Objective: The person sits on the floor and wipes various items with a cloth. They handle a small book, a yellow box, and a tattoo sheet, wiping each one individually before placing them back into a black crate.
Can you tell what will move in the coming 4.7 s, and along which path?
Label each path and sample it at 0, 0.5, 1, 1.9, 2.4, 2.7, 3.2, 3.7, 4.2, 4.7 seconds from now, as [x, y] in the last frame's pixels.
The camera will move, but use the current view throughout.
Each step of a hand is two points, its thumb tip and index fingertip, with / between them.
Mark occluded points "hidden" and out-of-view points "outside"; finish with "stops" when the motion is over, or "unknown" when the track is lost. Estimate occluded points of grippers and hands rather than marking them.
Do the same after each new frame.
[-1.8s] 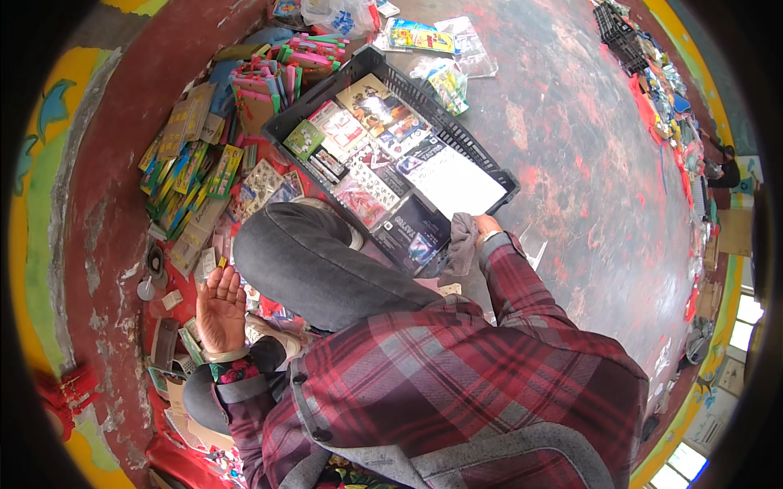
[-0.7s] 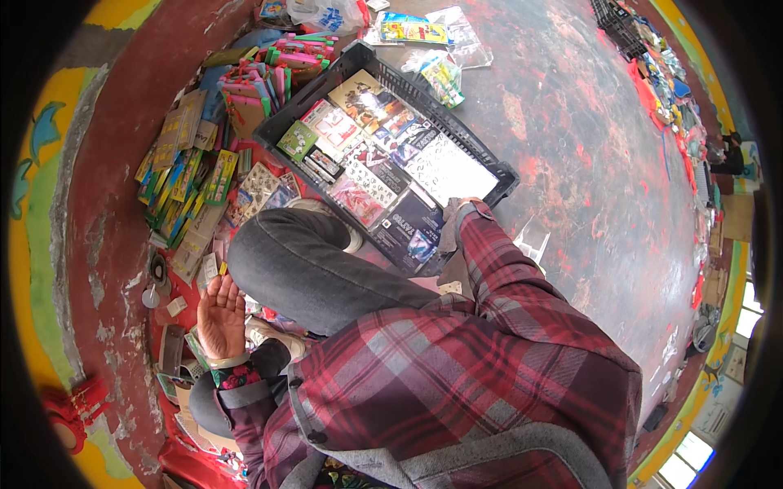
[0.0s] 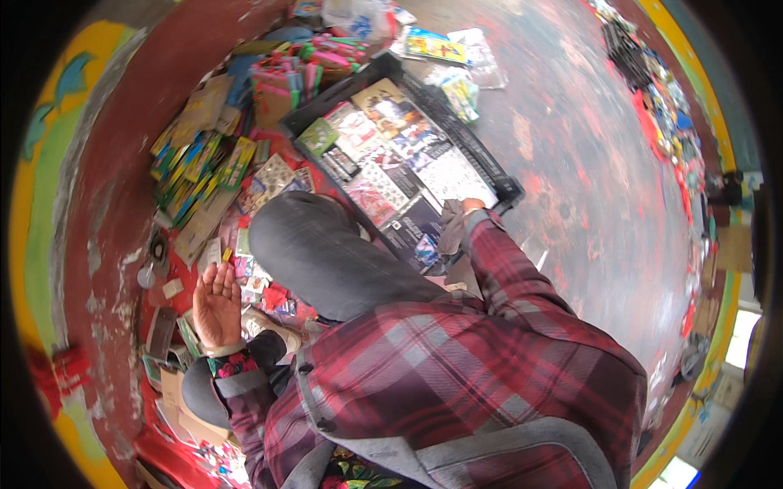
gray cloth: [450, 226] [231, 164] [206, 187] [252, 154] [243, 162] [234, 166] [224, 182] [209, 195] [220, 266] [226, 256]
temporary tattoo sheet pack: [272, 181] [272, 181] [272, 181] [272, 181] [273, 180] [245, 191] [225, 268] [139, 286] [124, 328] [141, 338]
left hand: [195, 284]/[210, 264] [177, 309]/[182, 297] [282, 290]/[283, 292] [298, 216]/[297, 217] [286, 209]/[290, 212] [263, 220]/[264, 223] [242, 296]/[240, 295] [162, 314]/[155, 305] [149, 334]/[141, 318] [150, 325]/[151, 300]
right hand: [457, 190]/[452, 196] [223, 110]/[207, 96] [183, 146]/[175, 142] [246, 109]/[245, 107] [239, 116]/[239, 113] [229, 120]/[228, 119] [215, 133]/[208, 132] [182, 148]/[183, 159] [180, 255]/[190, 259] [188, 243]/[196, 247]

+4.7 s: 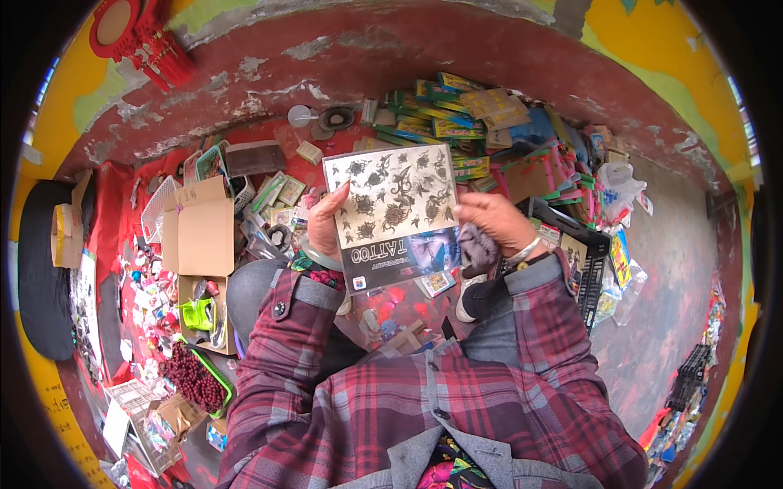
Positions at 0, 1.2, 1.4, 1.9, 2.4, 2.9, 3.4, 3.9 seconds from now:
gray cloth: [477, 251] [394, 174] [387, 184] [380, 176] [361, 211] [365, 218] [351, 216] [346, 237]
temporary tattoo sheet pack: [394, 214] [411, 205] [408, 190] [395, 226] [396, 221] [411, 222] [401, 221] [398, 226]
left hand: [340, 183]/[367, 173] [341, 180]/[384, 159] [346, 174]/[389, 155] [351, 186]/[385, 162] [357, 167]/[387, 144] [359, 196]/[382, 154] [347, 172]/[381, 143] [358, 174]/[399, 155]
right hand: [466, 203]/[460, 209] [390, 180]/[398, 141] [392, 191]/[399, 150] [393, 194]/[393, 151] [377, 223]/[361, 186] [368, 229]/[360, 181] [368, 227]/[359, 185] [361, 243]/[343, 198]

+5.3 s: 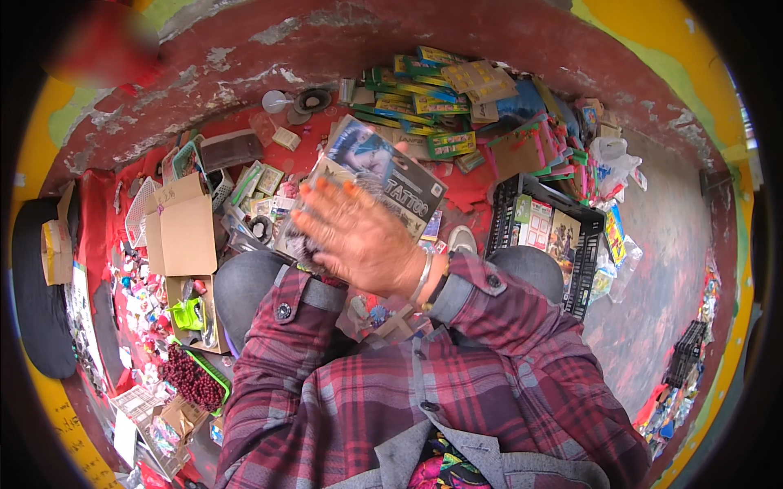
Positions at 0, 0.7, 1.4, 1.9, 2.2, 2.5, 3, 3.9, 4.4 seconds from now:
gray cloth: [312, 244] [358, 149] [328, 225] [321, 230] [396, 131] [401, 167] [411, 177] [426, 193] [336, 182]
temporary tattoo sheet pack: [360, 203] [358, 214] [335, 199] [339, 203] [360, 222] [330, 200] [360, 119] [325, 144] [386, 158]
left hand: [326, 165]/[359, 141] [321, 172]/[331, 155] [314, 222]/[312, 185] [311, 210]/[309, 184] [302, 178]/[330, 159] [290, 176]/[327, 155] [279, 155]/[325, 132] [260, 156]/[290, 126] [306, 163]/[351, 139]
right hand: [332, 238]/[306, 195] [369, 169]/[361, 124] [339, 237]/[324, 192] [340, 232]/[323, 188] [405, 144]/[404, 105] [418, 170]/[402, 151] [401, 182]/[404, 187] [428, 163]/[417, 168] [350, 210]/[341, 168]

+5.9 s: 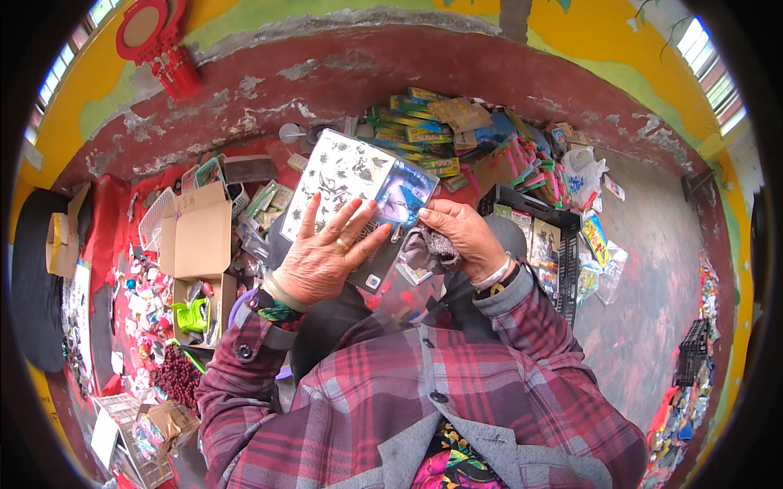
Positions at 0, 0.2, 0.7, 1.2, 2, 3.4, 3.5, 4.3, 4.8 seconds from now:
gray cloth: [428, 249] [426, 263] [440, 260] [439, 246] [432, 226] hidden hidden hidden hidden
temporary tattoo sheet pack: [360, 205] [360, 224] [356, 233] [365, 230] [348, 232] [363, 213] [362, 209] [366, 214] [387, 254]
left hand: [348, 252]/[383, 225] [348, 287]/[367, 250] [288, 237]/[301, 228] [309, 234]/[320, 231] [306, 237]/[320, 226] [375, 229]/[364, 225] [373, 227]/[362, 228] [357, 227]/[364, 229] [354, 238]/[356, 246]
right hand: [425, 207]/[417, 220] [422, 227]/[418, 238] [432, 225]/[432, 232] [429, 218]/[428, 223] [423, 212]/[425, 203] [399, 243]/[374, 207] [400, 243]/[374, 210] [399, 247]/[379, 215] [407, 252]/[387, 229]

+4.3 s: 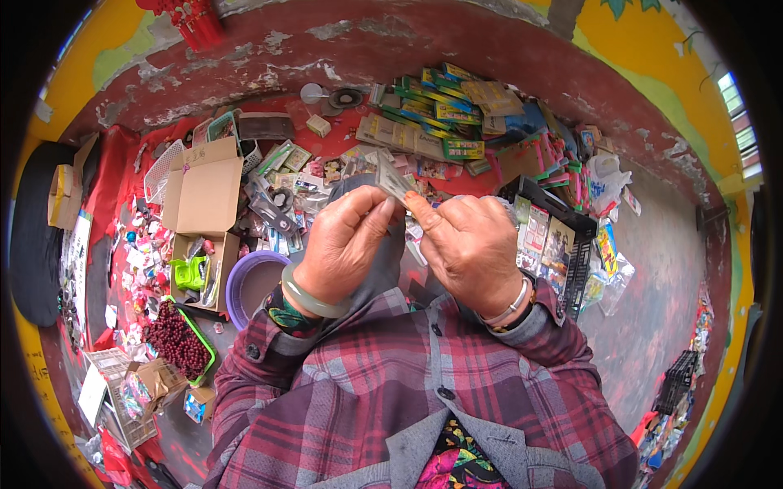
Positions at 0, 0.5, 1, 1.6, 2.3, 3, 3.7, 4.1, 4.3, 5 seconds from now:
gray cloth: hidden hidden hidden hidden hidden [503, 234] [504, 231] [505, 230] [500, 233] [494, 219]
temporary tattoo sheet pack: [398, 193] [415, 241] [420, 250] [432, 250] [438, 235] [430, 226] [416, 231] [430, 225] [427, 227] [413, 223]
left hand: [386, 207]/[392, 209] [381, 218]/[382, 227] [373, 201]/[371, 221] [395, 214]/[382, 222] [410, 197]/[399, 195] [402, 190]/[380, 185] [376, 174]/[364, 180] [399, 194]/[376, 185] [399, 187]/[382, 182] [362, 157]/[350, 168]
right hand: [429, 234]/[413, 196] [436, 241]/[419, 214] [455, 236]/[433, 214] [463, 232]/[443, 215] [466, 220]/[450, 204] [479, 202]/[463, 191] [475, 209]/[459, 198] [480, 200]/[469, 190] [475, 204]/[464, 195] [468, 194]/[458, 188]

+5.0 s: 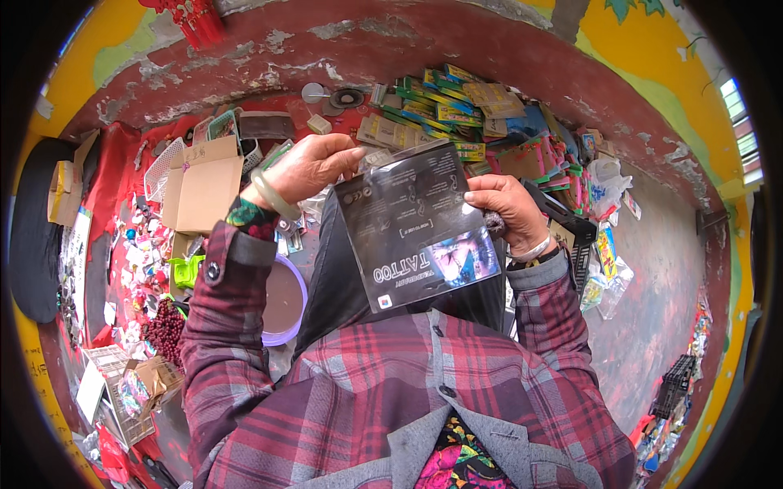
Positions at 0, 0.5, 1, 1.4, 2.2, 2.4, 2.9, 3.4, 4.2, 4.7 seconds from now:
gray cloth: [494, 224] [489, 231] [475, 238] [466, 241] [459, 237] hidden hidden hidden hidden hidden
temporary tattoo sheet pack: [414, 226] [418, 232] [411, 245] [397, 250] [390, 248] [389, 247] [400, 250] stops
left hand: [363, 160]/[351, 171] [372, 196]/[360, 190] [354, 203]/[349, 200] [347, 193]/[342, 190] [350, 194]/[351, 199] [356, 193]/[357, 197] [374, 211]/[372, 209] [380, 206]/[373, 209] [382, 204]/[377, 191] [399, 211]/[392, 198]
right hand: [469, 198]/[459, 191] [467, 204]/[458, 199] [451, 216]/[443, 212] [441, 222]/[432, 218] [434, 216]/[425, 208] [440, 192]/[439, 166] [438, 177]/[435, 180] [440, 173]/[438, 181] [445, 179]/[445, 189] [444, 183]/[443, 193]

